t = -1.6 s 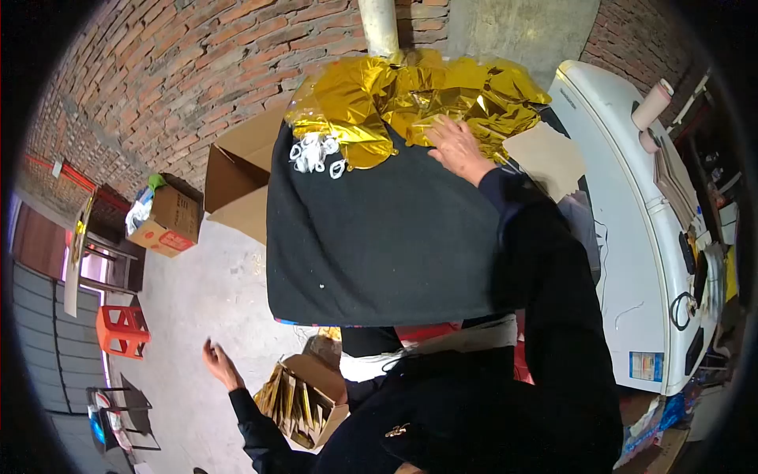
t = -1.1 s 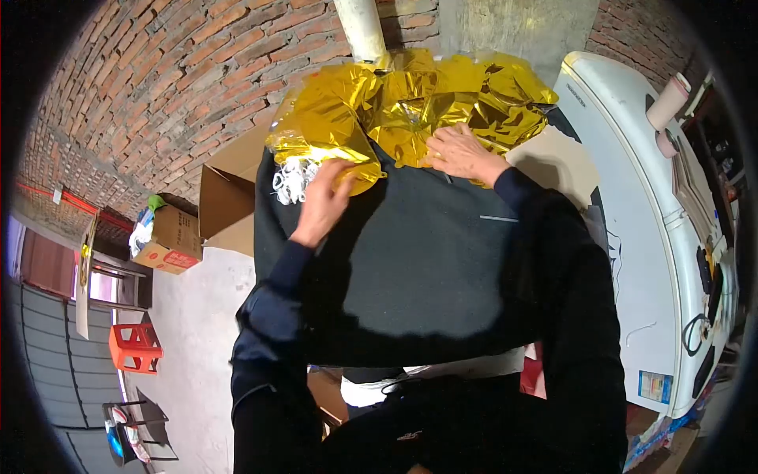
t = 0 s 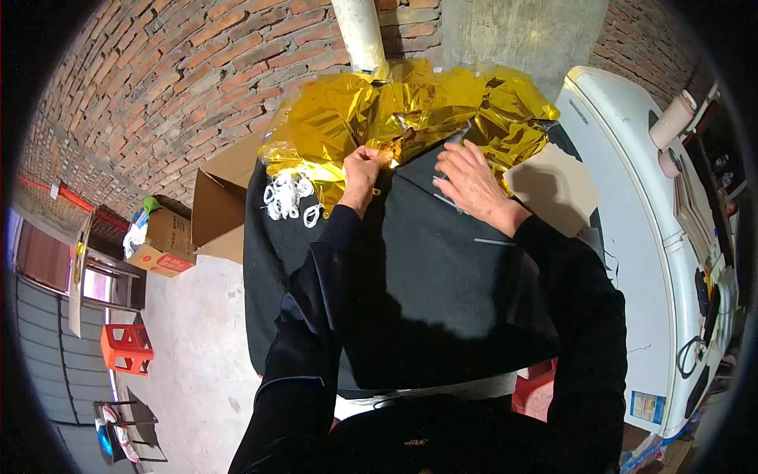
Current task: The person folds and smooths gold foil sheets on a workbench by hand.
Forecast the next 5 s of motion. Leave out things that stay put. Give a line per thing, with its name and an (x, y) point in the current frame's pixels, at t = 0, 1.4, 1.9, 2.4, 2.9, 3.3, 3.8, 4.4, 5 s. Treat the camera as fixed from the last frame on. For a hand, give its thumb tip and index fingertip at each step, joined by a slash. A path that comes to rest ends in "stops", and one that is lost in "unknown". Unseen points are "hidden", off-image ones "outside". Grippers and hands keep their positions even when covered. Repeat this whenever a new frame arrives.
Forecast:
gold foil letter A balloon: (415, 113) (410, 122) (412, 118) (420, 118) (409, 79) outside (256, 31) (312, 288) (332, 327)
left hand: (389, 153)/(379, 155) (380, 146)/(370, 155) (377, 146)/(375, 153) (379, 142)/(375, 153) (352, 26)/(350, 32) outside unknown
right hand: (437, 183)/(440, 167) (400, 180)/(395, 153) (401, 170)/(407, 160) (398, 163)/(402, 152) (400, 161)/(410, 151) (389, 162)/(395, 134) (389, 163)/(395, 133) (455, 194)/(415, 208) (386, 285)/(406, 287)

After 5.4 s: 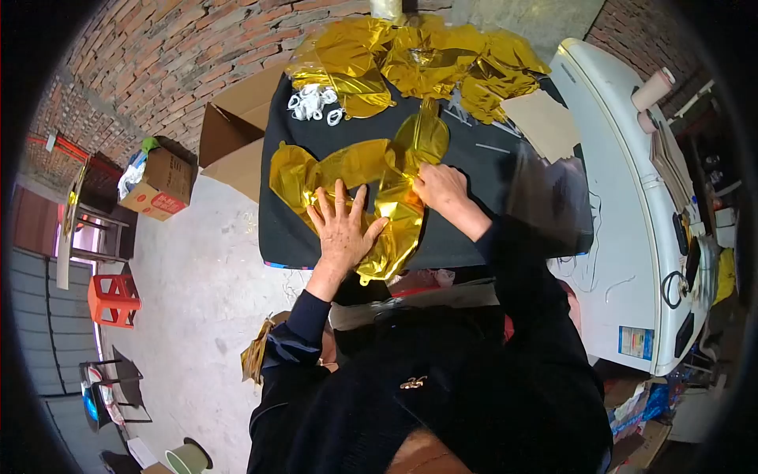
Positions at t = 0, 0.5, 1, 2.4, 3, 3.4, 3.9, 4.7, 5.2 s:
gold foil letter A balloon: (370, 190) (377, 197) (391, 199) (391, 188) stops
gold foil balloon with red valve: (346, 69) (346, 69) (346, 69) (351, 70) (339, 60) (353, 63) (349, 67) (358, 57) (355, 7)
left hand: (383, 222)/(363, 188) (418, 200)/(406, 158) (452, 204)/(450, 165) (335, 117)/(318, 105) (364, 93)/(346, 84) (361, 100)/(359, 99) (354, 100)/(343, 87) (352, 99)/(340, 83) (354, 101)/(351, 91)
right hand: (414, 179)/(427, 176) (477, 157)/(472, 146) (479, 134)/(473, 123) (372, 97)/(381, 95) (375, 94)/(382, 93) (389, 81)/(389, 74) (381, 49)/(367, 42) (378, 11)/(387, 15) unknown

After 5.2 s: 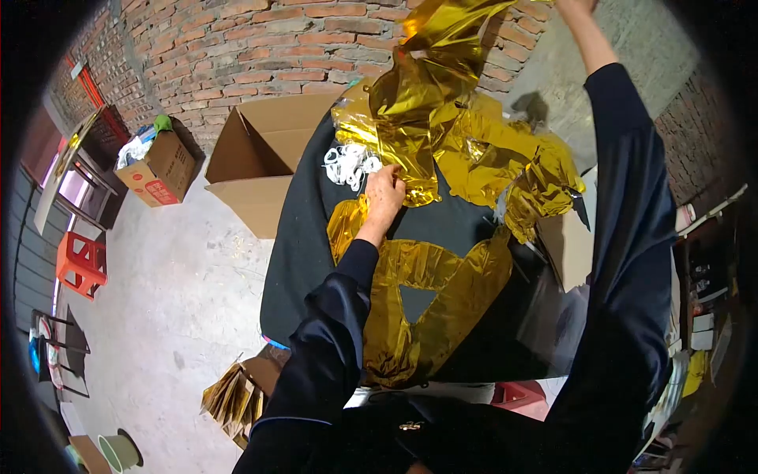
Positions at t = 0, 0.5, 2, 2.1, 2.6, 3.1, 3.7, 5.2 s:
gold foil balloon with red valve: (432, 71) hidden (555, 83) (544, 85) (419, 268) (415, 282) (408, 282) (424, 291)

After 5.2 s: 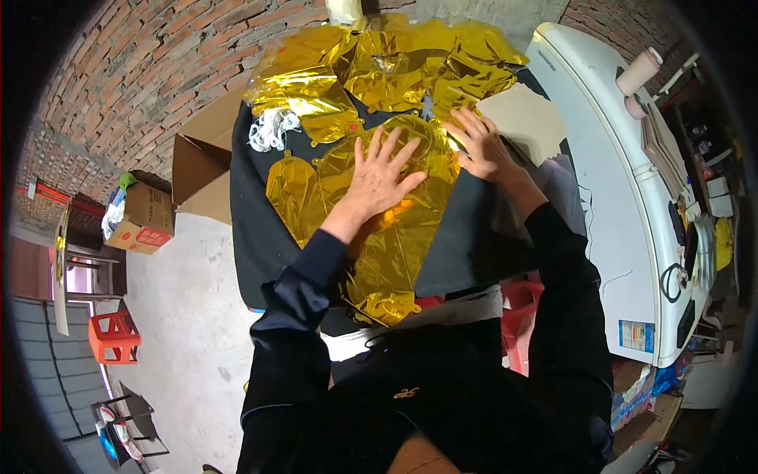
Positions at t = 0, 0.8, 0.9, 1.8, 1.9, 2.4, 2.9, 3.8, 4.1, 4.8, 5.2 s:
gold foil balloon sheet: (474, 69) (474, 69) (474, 69) (480, 62) (477, 68) (478, 68) (481, 68) (476, 72) (470, 68) (451, 31) (349, 1)
left hand: (423, 179)/(416, 141) (433, 176)/(426, 139) (434, 176)/(426, 139) (454, 135)/(448, 110) (457, 136)/(450, 112) (461, 125)/(444, 104) (452, 102)/(449, 85) (444, 92)/(434, 90) (435, 73)/(428, 69) (407, 7)/(406, 11) outside
right hand: (461, 150)/(447, 120) (442, 116)/(435, 106) (441, 114)/(439, 105) (471, 87)/(470, 74) (480, 80)/(481, 68) (451, 109)/(454, 89) (452, 107)/(458, 102) (463, 114)/(464, 105) (471, 87)/(470, 84) (444, 74)/(451, 60) (442, 75)/(450, 58)

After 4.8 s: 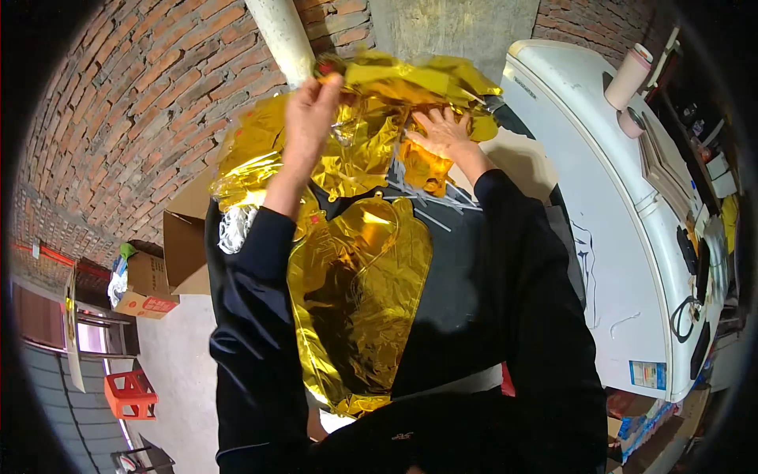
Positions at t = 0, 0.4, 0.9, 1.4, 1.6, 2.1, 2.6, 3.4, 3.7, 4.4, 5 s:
gold foil balloon sheet: (409, 81) (274, 83) (314, 280) (333, 311) (332, 312) (334, 309) (338, 315) (339, 345) (333, 346) (328, 345) (329, 342)
left hand: (337, 77)/(340, 80) (170, 101)/(181, 93) (308, 372)/(309, 365) (354, 407)/(353, 395) (355, 408)/(353, 394) (350, 404)/(354, 390) (349, 408)/(351, 394) (336, 409)/(343, 403) (331, 407)/(346, 404) (331, 403)/(347, 401) (342, 403)/(353, 398)
right hand: (408, 135)/(417, 114) (407, 137)/(415, 112) (382, 157)/(381, 152) (372, 175)/(358, 169) (370, 171)/(360, 165) (382, 166)/(379, 158) (385, 221)/(371, 208) (379, 411)/(365, 403) (374, 417)/(356, 406) (370, 420)/(357, 410) (372, 412)/(349, 404)

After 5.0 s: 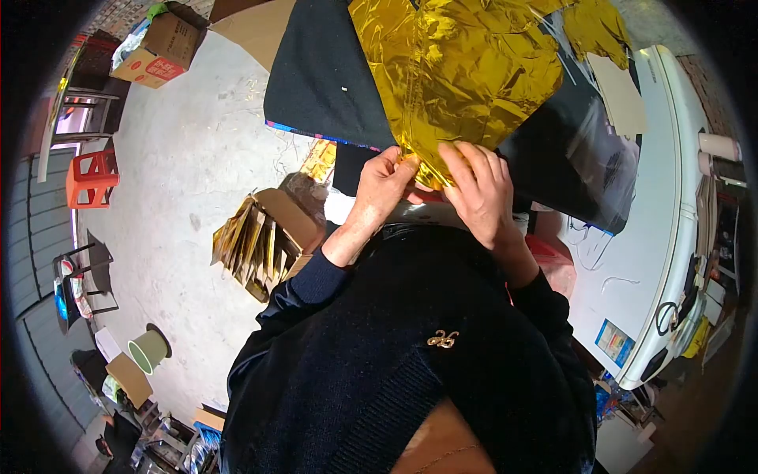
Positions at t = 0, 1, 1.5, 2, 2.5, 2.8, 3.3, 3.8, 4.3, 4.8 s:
gold foil balloon sheet: (468, 71) (473, 83) (474, 81) (467, 84) (461, 87) (456, 92) (462, 88) (445, 90) stops
left hand: (415, 156)/(424, 160) (414, 160)/(421, 169) (416, 158)/(425, 176) (425, 152)/(431, 168) (425, 157)/(430, 172) (402, 132)/(422, 151) (421, 144)/(434, 165) (421, 158)/(427, 169) (400, 156)/(399, 163) (408, 161)/(391, 172)
right hand: (453, 179)/(446, 150) (447, 189)/(451, 163) (478, 146)/(486, 122) (511, 76)/(521, 72) (495, 71)/(498, 60) (484, 80)/(486, 63) (428, 86)/(412, 69) (499, 38)/(501, 21) (520, 35)/(525, 32) (529, 23)/(529, 21)

